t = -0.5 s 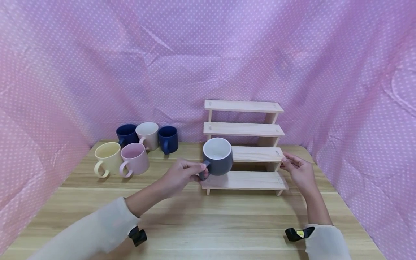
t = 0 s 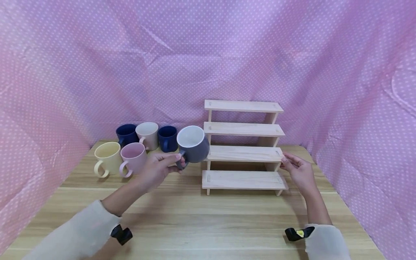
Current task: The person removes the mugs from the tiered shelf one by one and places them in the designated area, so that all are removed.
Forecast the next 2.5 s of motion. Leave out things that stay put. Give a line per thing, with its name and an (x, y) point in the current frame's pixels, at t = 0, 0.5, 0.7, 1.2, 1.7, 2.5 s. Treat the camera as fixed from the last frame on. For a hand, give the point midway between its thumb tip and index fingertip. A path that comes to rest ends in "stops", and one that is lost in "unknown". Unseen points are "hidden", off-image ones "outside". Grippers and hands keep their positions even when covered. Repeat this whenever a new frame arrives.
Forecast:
gray mug with white interior: (193, 144) (173, 140) (170, 142) (165, 157) (159, 161) hidden
left hand: (180, 161) (164, 155) (161, 157) (157, 167) (150, 170) unknown

